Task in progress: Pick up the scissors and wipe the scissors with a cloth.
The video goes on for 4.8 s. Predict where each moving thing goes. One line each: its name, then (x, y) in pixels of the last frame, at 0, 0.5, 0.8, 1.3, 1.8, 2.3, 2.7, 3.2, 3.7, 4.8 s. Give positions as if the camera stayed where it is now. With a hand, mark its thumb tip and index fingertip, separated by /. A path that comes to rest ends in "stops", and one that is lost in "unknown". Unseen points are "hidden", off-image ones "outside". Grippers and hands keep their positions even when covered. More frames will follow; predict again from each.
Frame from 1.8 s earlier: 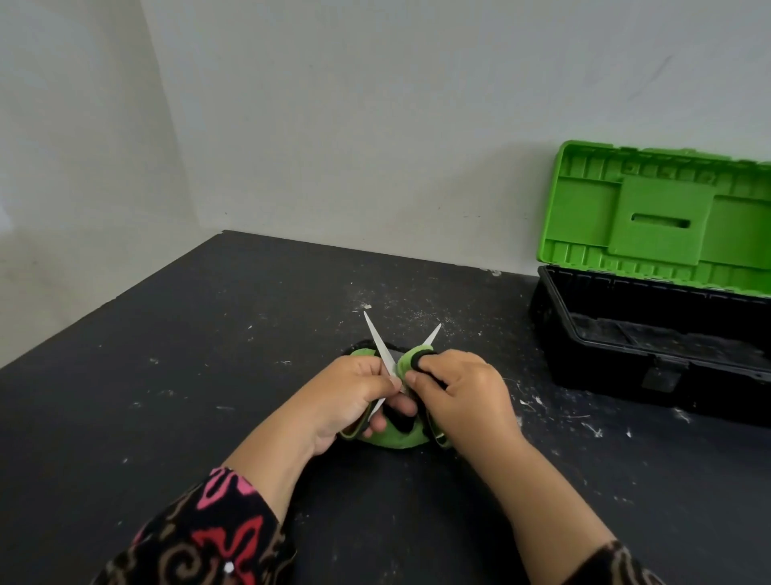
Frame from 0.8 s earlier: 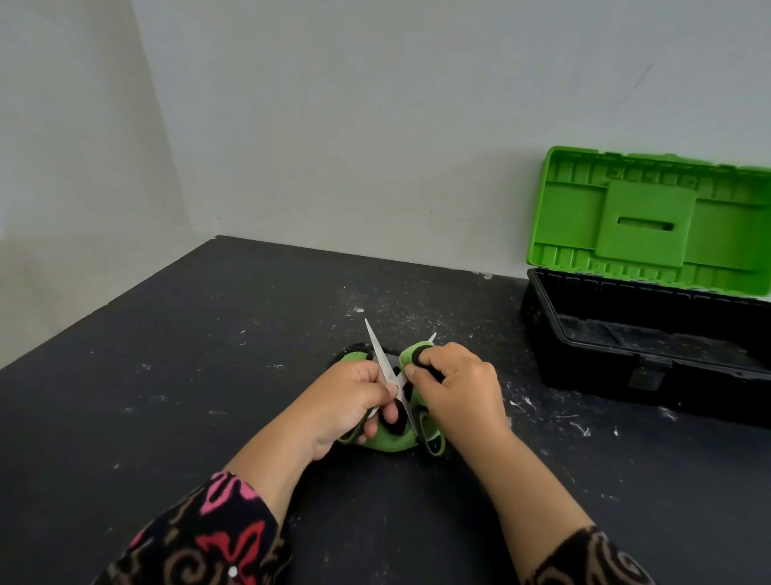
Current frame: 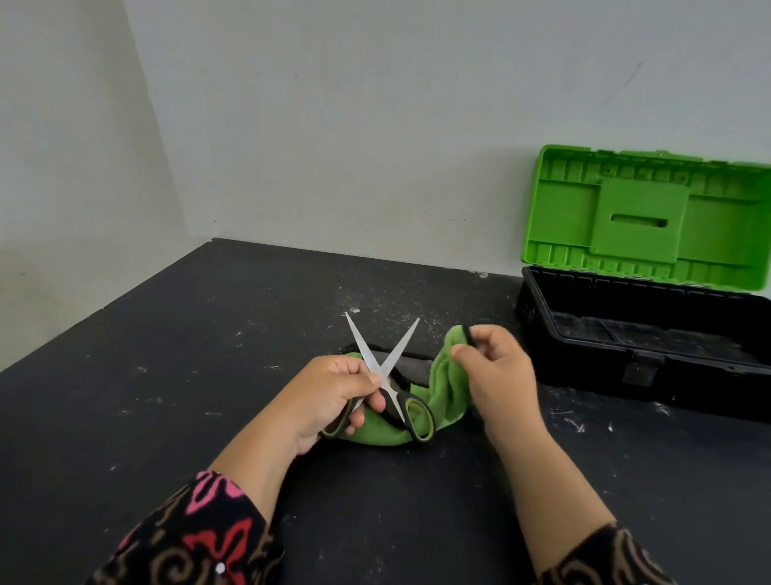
green cloth with black trim: (416, 400) (383, 414) stops
right hand: (454, 348)/(454, 338) (391, 374)/(382, 366) (391, 374)/(387, 385) (400, 365)/(394, 375) (389, 375)/(388, 366) (402, 369)/(398, 364) (399, 376)/(395, 370) (407, 363)/(398, 360) (396, 375)/(387, 373) (405, 372)/(394, 366)

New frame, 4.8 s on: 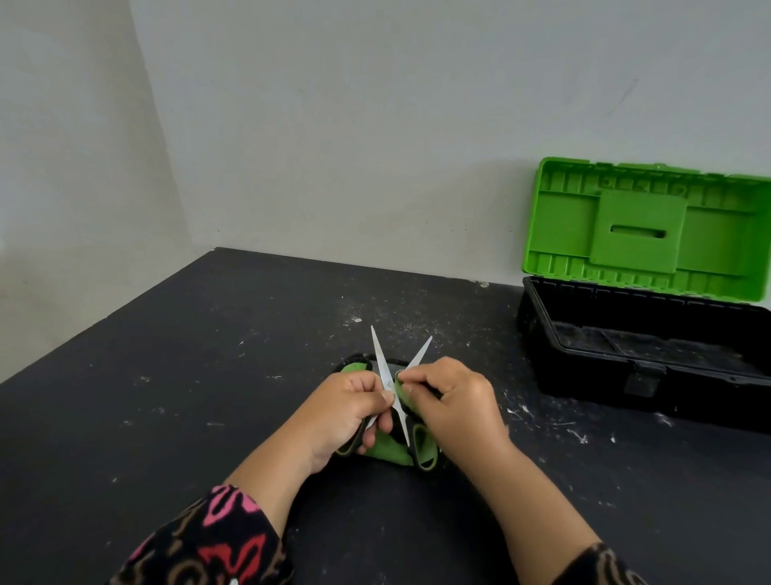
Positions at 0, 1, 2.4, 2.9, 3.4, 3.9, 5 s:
scissors with black and green handles: (392, 390) (387, 387) (442, 351) (411, 372) (397, 373) stops
green cloth with black trim: (389, 426) (388, 426) (384, 408) (395, 416) (389, 414) (394, 419) (365, 396)
left hand: (391, 396)/(385, 410) (384, 389)/(386, 404) (363, 356)/(363, 372) (396, 371)/(401, 361) (379, 349)/(375, 351) (399, 361)/(403, 374) (333, 329)/(339, 349)
right hand: (408, 382)/(397, 376) (408, 393)/(392, 394) (443, 365)/(436, 380) (414, 383)/(416, 407) (398, 384)/(415, 414) (399, 385)/(413, 417) (401, 386)/(411, 411)

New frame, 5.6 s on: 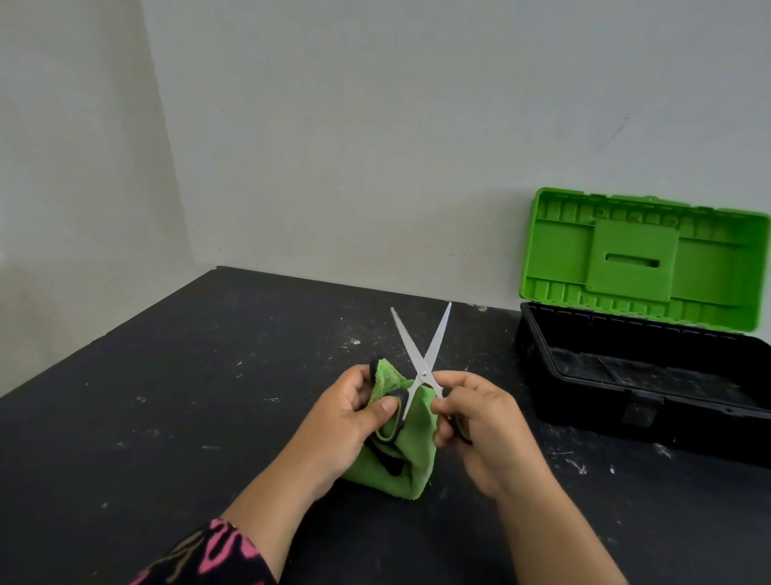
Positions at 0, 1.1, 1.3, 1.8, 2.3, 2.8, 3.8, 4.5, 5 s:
scissors with black and green handles: (424, 374) (425, 378) (415, 383) (408, 386) (407, 387) (422, 378) (410, 384) (426, 380) (421, 380)
green cloth with black trim: (393, 434) (377, 415) (379, 424) (383, 431) (383, 431) (373, 435) (384, 431) (380, 429) (386, 432)
left hand: (392, 400)/(398, 379) (366, 364)/(366, 359) (396, 385)/(389, 352) (390, 395)/(406, 377) (379, 398)/(397, 382) (417, 401)/(415, 399) (398, 381)/(398, 381) (377, 368)/(374, 362) (387, 376)/(388, 367)
right hand: (438, 407)/(424, 388) (457, 369)/(461, 369) (444, 372)/(447, 373) (434, 377)/(437, 376) (433, 380)/(433, 379) (452, 370)/(456, 371) (437, 376)/(438, 375) (457, 372)/(459, 370) (454, 372)/(455, 371)

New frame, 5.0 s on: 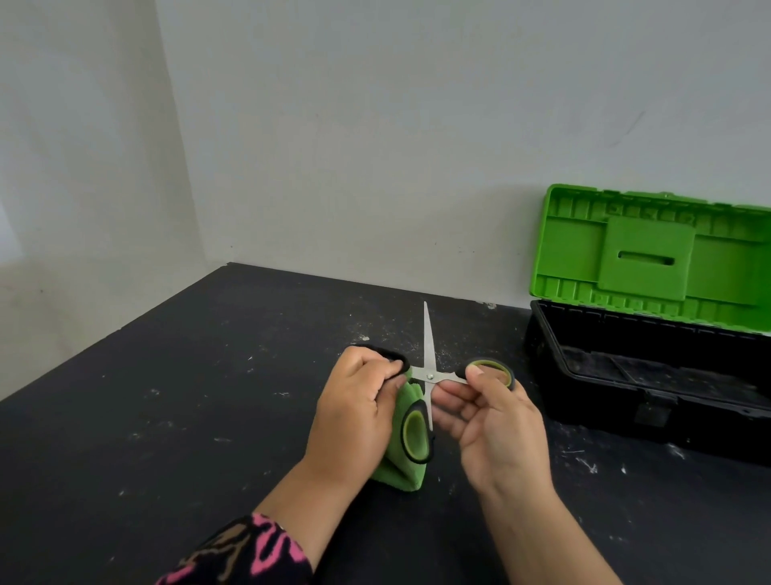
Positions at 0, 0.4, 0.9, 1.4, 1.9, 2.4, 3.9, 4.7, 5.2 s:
scissors with black and green handles: (430, 376) (442, 372) (428, 374) (422, 380) (423, 384) (427, 380) (413, 388) (396, 371) (403, 375)
green cloth with black trim: (395, 427) (371, 415) (390, 424) (392, 428) (393, 425) (392, 427) (394, 437) (384, 427) (385, 427)
left hand: (397, 372)/(398, 363) (334, 354)/(335, 348) (387, 367)/(387, 364) (390, 369)/(389, 370) (393, 370)/(393, 365) (392, 371)/(392, 368) (408, 377)/(410, 375) (367, 352)/(377, 360) (370, 355)/(378, 361)
right hand: (463, 368)/(464, 368) (475, 366)/(479, 365) (458, 367)/(463, 367) (454, 371)/(460, 370) (452, 374)/(456, 372) (458, 371)/(463, 371) (439, 380)/(439, 381) (411, 414)/(392, 379) (430, 374)/(400, 382)

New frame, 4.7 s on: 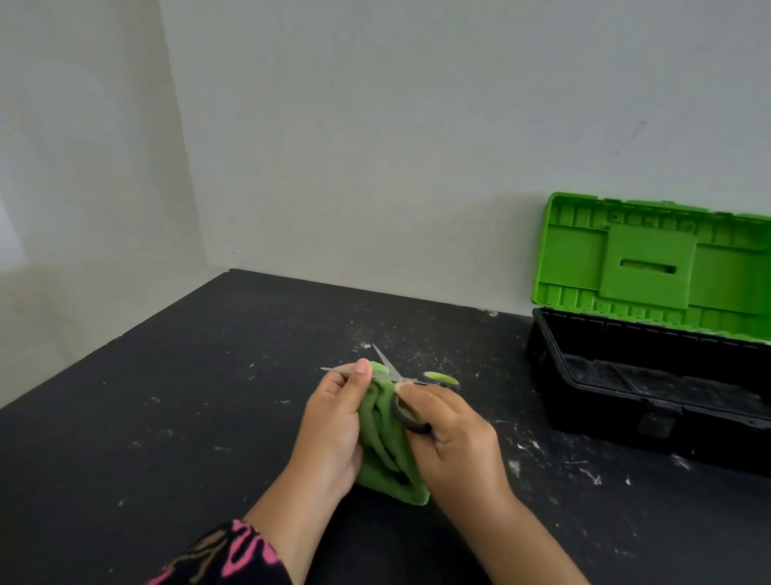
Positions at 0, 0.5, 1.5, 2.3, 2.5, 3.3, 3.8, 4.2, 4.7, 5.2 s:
scissors with black and green handles: (398, 380) (405, 384) (360, 368) (413, 419) (409, 420) (408, 420) (403, 423) (407, 424) (407, 422) (390, 414)
green cloth with black trim: (385, 437) (387, 437) (377, 451) (438, 452) (422, 468) (412, 467) (409, 467) (411, 466) (434, 447) (403, 466)
left hand: (369, 361)/(379, 369) (372, 364)/(380, 370) (349, 362)/(362, 373) (408, 412)/(412, 430) (404, 411)/(409, 428) (401, 410)/(404, 428) (399, 413)/(402, 430) (402, 412)/(402, 432) (401, 414)/(404, 432) (383, 403)/(385, 417)
right hand: (413, 424)/(394, 388) (432, 384)/(402, 391) (388, 433)/(384, 380) (488, 394)/(487, 405) (441, 401)/(453, 416) (418, 403)/(424, 416) (412, 413)/(417, 424) (416, 410)/(420, 422) (484, 377)/(481, 380) (406, 443)/(386, 447)

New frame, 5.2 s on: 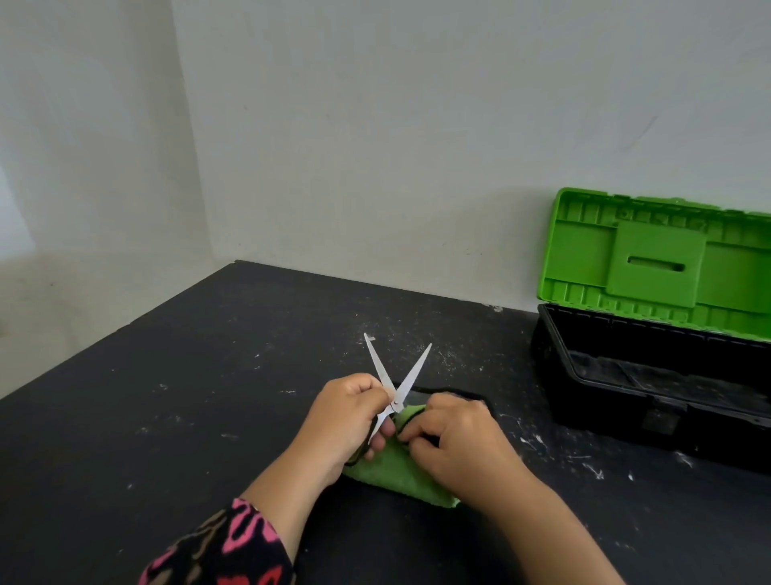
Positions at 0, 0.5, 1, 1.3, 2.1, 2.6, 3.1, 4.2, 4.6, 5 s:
scissors with black and green handles: (395, 405) (404, 411) (415, 420) (408, 410) (412, 418) (409, 401) (426, 402) (403, 409) (405, 411) (417, 408)
green cloth with black trim: (407, 456) (419, 454) (426, 453) (436, 438) (420, 456) (422, 448) (414, 461) (388, 434) (388, 435) (365, 420)
left hand: (388, 394)/(390, 408) (395, 401)/(400, 417) (410, 406)/(413, 425) (403, 402)/(404, 418) (406, 405)/(409, 424) (403, 391)/(404, 413) (399, 407)/(421, 375) (385, 370)/(382, 369) (383, 373)/(389, 370) (338, 350)/(329, 349)
right hand: (411, 434)/(391, 437) (439, 401)/(425, 398) (446, 386)/(444, 391) (487, 370)/(481, 367) (433, 395)/(429, 401) (449, 384)/(439, 377) (422, 420)/(416, 409) (401, 427)/(383, 415) (400, 428)/(382, 415) (415, 432)/(397, 418)

